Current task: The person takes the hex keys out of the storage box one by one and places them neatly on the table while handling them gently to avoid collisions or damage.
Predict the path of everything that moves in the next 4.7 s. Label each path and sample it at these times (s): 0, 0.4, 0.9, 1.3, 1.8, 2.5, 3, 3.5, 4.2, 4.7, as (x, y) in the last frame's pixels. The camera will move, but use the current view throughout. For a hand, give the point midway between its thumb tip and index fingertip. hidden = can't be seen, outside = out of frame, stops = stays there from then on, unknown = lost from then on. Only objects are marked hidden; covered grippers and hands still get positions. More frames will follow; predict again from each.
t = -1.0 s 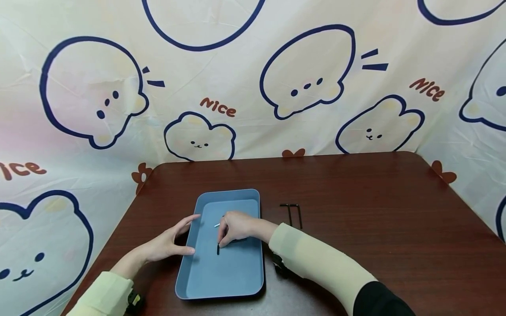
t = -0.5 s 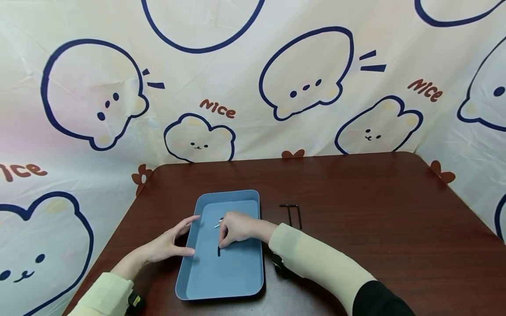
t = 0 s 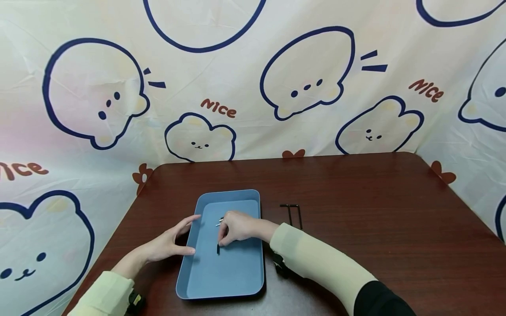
black hex key: (220, 244) (220, 240) (225, 223) (237, 213) (254, 208) (274, 201) (291, 202) (306, 205) (314, 215) (316, 215)
right hand: (214, 245) (214, 240) (219, 224) (227, 215) (238, 207) (261, 198) (277, 195) (294, 198) (303, 204) (303, 206)

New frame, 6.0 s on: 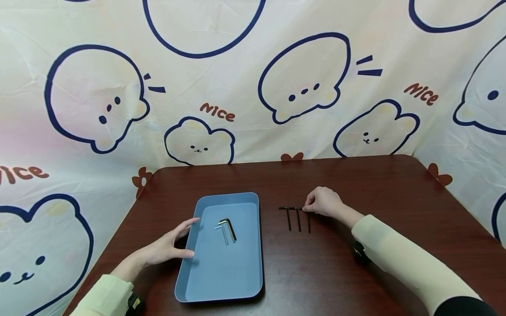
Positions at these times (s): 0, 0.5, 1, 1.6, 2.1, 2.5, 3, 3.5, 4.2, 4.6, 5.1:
right hand: (299, 210) (298, 208) (298, 203) (292, 192) (278, 189) (266, 188) (252, 194) (242, 198) (233, 207) (226, 213) (220, 221)

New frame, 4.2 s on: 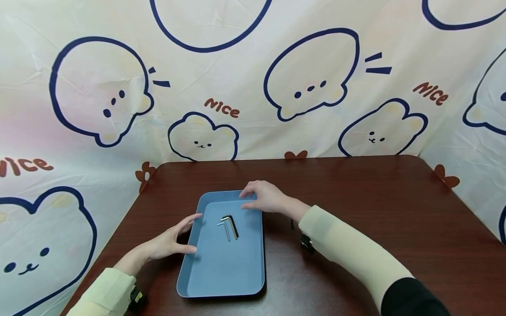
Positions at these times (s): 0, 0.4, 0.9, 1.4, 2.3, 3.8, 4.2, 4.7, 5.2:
silver hex key: (226, 229) (226, 229) (226, 229) (227, 231) (232, 230) (230, 238) (231, 237) (234, 231) (239, 224)
right hand: (235, 203) (229, 209) (222, 218) (214, 225) (218, 230) (218, 230) (218, 229) (221, 223) (226, 216)

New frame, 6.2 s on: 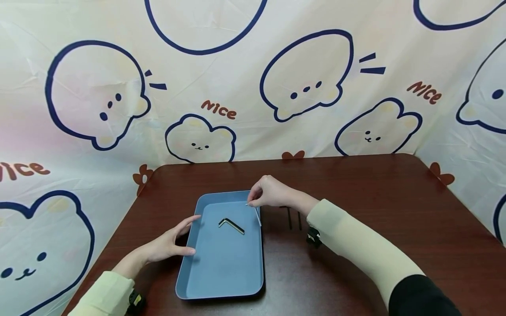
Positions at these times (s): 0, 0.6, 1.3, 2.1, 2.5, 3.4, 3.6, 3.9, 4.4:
silver hex key: (257, 212) (272, 206) (291, 204) (310, 202) (318, 208) (326, 213) (324, 214) stops
right hand: (244, 205) (260, 199) (279, 196) (298, 195) (306, 200) (309, 208) stops

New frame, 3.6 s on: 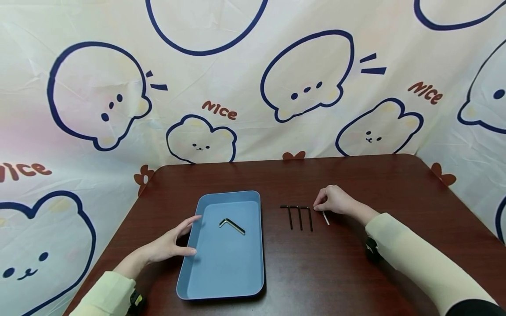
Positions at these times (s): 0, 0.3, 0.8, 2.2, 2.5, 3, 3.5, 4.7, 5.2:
right hand: (310, 208) (309, 209) (308, 209) (288, 194) (280, 192) (265, 194) (253, 201) (231, 216) (228, 220)

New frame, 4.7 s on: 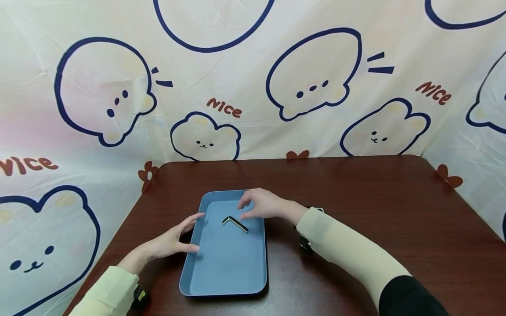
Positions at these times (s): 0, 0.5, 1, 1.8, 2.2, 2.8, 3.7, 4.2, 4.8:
gold hex key: (235, 224) (235, 224) (235, 224) (236, 224) (236, 225) (230, 225) (232, 216) (239, 211) (252, 201)
right hand: (234, 214) (232, 218) (227, 222) (223, 224) (223, 224) (225, 226) (221, 216) (223, 207) (240, 197)

